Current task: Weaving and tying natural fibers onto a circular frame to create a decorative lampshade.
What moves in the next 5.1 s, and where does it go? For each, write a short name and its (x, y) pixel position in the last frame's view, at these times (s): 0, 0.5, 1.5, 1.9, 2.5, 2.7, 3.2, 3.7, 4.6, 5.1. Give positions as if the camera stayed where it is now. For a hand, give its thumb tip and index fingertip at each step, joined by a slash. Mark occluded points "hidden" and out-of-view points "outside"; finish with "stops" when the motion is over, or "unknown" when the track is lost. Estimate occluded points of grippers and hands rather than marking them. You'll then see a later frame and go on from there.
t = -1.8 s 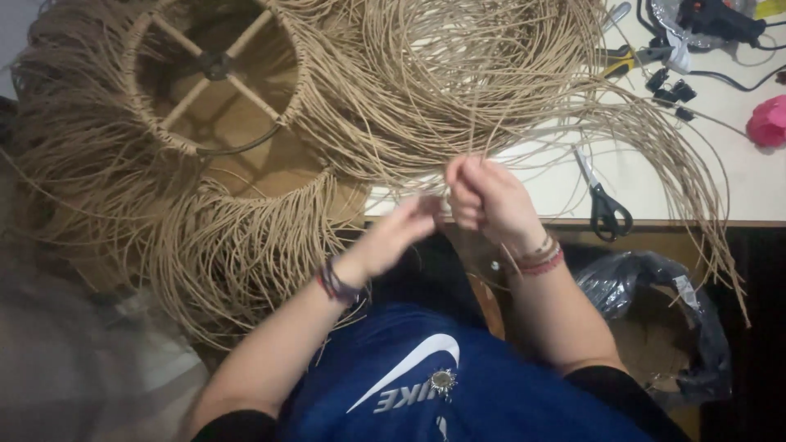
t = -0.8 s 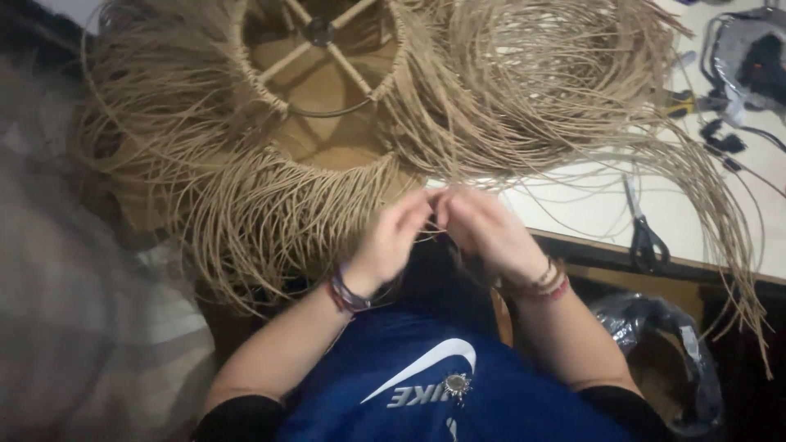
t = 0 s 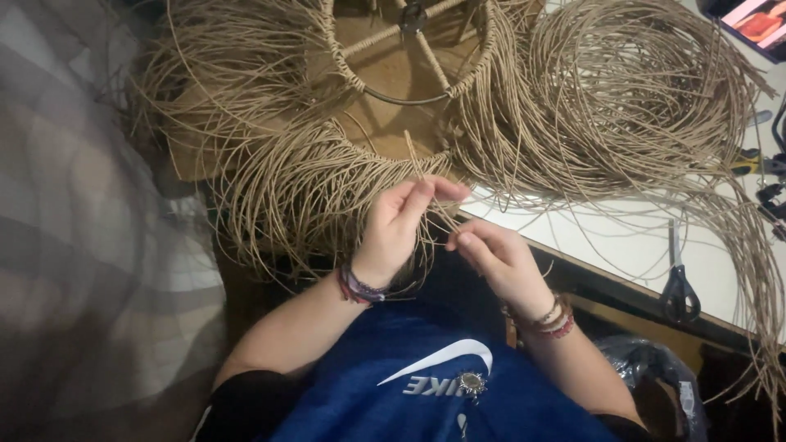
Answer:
tan fiber strand: (445, 223) (437, 243) (415, 218) (407, 197) (413, 103) (408, 101) (400, 110) (431, 126) (427, 132) (415, 140)
left hand: (434, 180)/(463, 189) (402, 244)/(426, 230) (357, 197)/(367, 195) (349, 195)/(364, 188) (397, 144)/(405, 98) (414, 126)/(400, 80) (408, 138)/(398, 116) (429, 121)/(434, 125) (437, 201)/(426, 124) (330, 87)/(269, 70)
right hand: (459, 237)/(449, 248) (455, 247)/(451, 258) (470, 250)/(470, 257) (481, 213)/(481, 207) (436, 65)/(428, 77) (421, 99)/(426, 106) (418, 100)/(420, 85) (438, 155)/(431, 144) (432, 139)/(421, 143) (435, 140)/(426, 147)

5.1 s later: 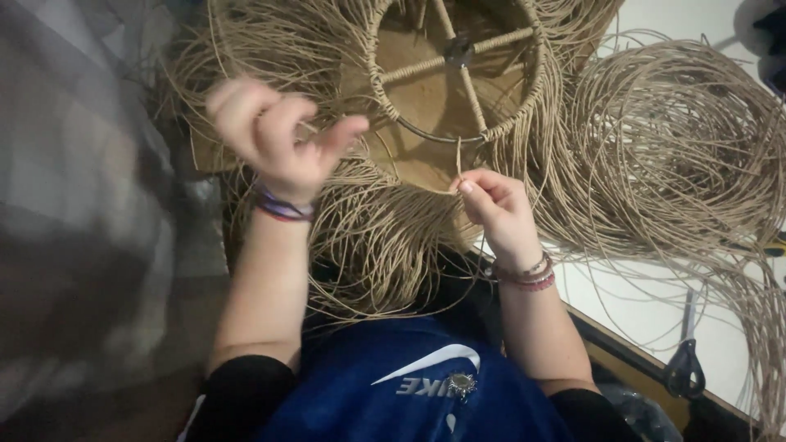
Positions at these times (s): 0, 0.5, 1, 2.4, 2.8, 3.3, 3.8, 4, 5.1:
tan fiber strand: (442, 190) (444, 165) (444, 134) (427, 159) (409, 143) (350, 135) hidden hidden hidden
left hand: (365, 134)/(304, 106) (428, 98)/(415, 145) (410, 2)/(400, 54) (371, 98)/(376, 159) (399, 176)/(380, 206) (333, 192)/(302, 193) (500, 249)/(505, 236) (613, 235)/(582, 227) (546, 330)/(542, 334)
right hand: (462, 185)/(452, 191) (450, 173)/(453, 176) (450, 191)/(451, 197) (417, 199)/(420, 227) (433, 148)/(426, 125) (389, 124)/(426, 144) (494, 279)/(493, 260) (554, 305)/(546, 306) (662, 222)/(641, 188)

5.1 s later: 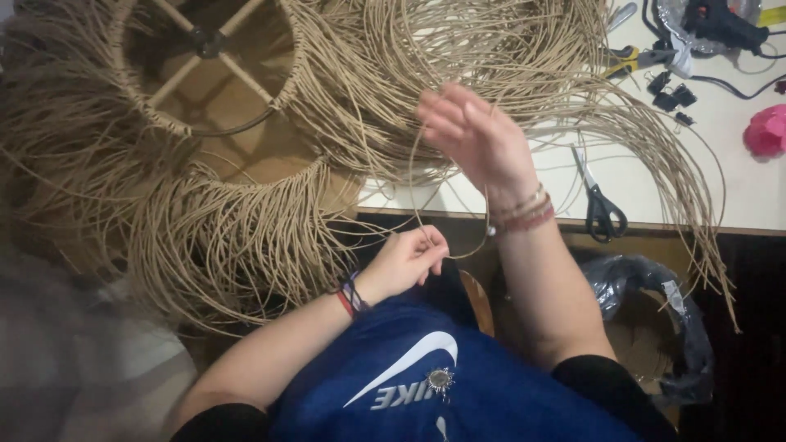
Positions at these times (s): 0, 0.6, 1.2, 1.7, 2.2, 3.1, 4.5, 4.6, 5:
tan fiber strand: (420, 221) (402, 224) (364, 197) (296, 247) (326, 240) (310, 270) (243, 182) (257, 162) (260, 138)
left hand: (444, 248)/(444, 253) (391, 144)/(425, 141) (369, 253)/(379, 253) (252, 213)/(294, 205) (222, 223)/(165, 169) (324, 309)/(287, 218) (202, 235)/(203, 222) (253, 204)/(251, 183) (266, 159)/(262, 159)
right hand: (461, 100)/(441, 80) (396, 261)/(407, 286) (345, 199)/(329, 205) (318, 268)/(310, 280) (340, 264)/(338, 280) (330, 268)/(341, 265) (291, 157)/(277, 162) (257, 115)/(239, 102) (274, 128)/(248, 71)

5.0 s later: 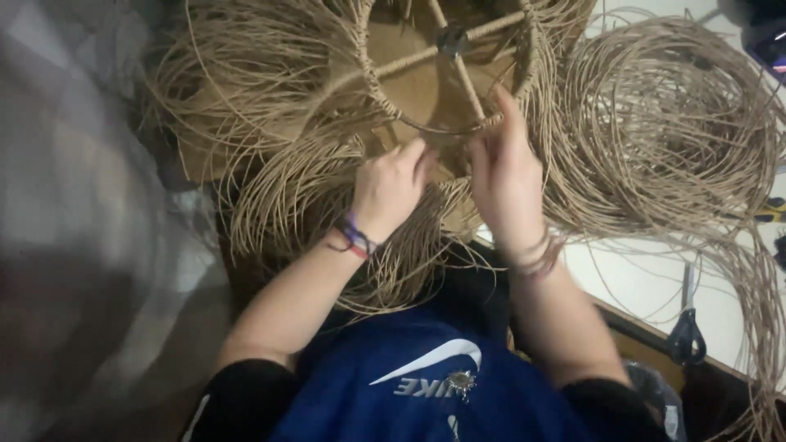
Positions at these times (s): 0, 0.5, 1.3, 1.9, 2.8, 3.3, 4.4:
tan fiber strand: (448, 145) (464, 157) (431, 191) (446, 162) (438, 148) (399, 212) hidden
left hand: (432, 162)/(427, 160) (459, 144)/(460, 152) (411, 205)/(378, 205) (410, 121)/(423, 163) (405, 158)/(412, 202) (384, 158)/(363, 192) (608, 190)/(607, 190)
right hand: (473, 145)/(497, 92) (455, 175)/(463, 174) (462, 166)/(457, 178) (456, 167)/(448, 151) (432, 200)/(427, 196) (407, 133)/(411, 117) (605, 278)/(600, 275)

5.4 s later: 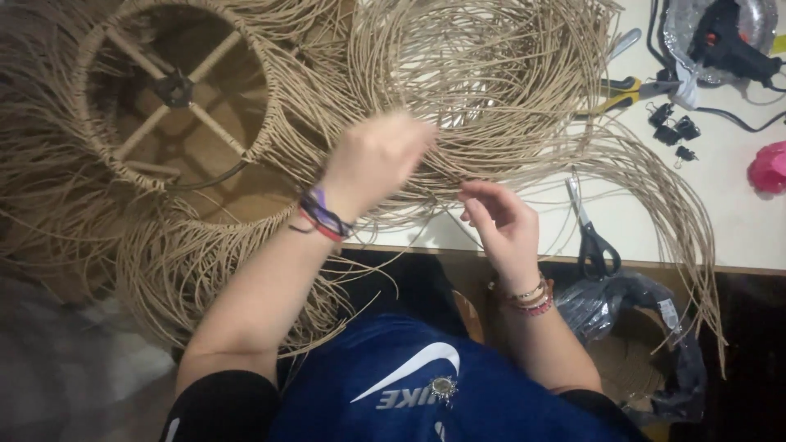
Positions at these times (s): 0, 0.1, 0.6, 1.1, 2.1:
tan fiber strand: hidden (405, 103) (414, 135) (364, 260) (360, 271)
left hand: (431, 144)/(433, 135) (398, 102)/(404, 100) (403, 138)/(416, 129) (395, 308)/(401, 306) (354, 238)/(383, 257)
right hand: (468, 200)/(466, 182) (465, 201)/(462, 185) (451, 212)/(435, 192) (414, 190)/(372, 176) (388, 296)/(376, 253)

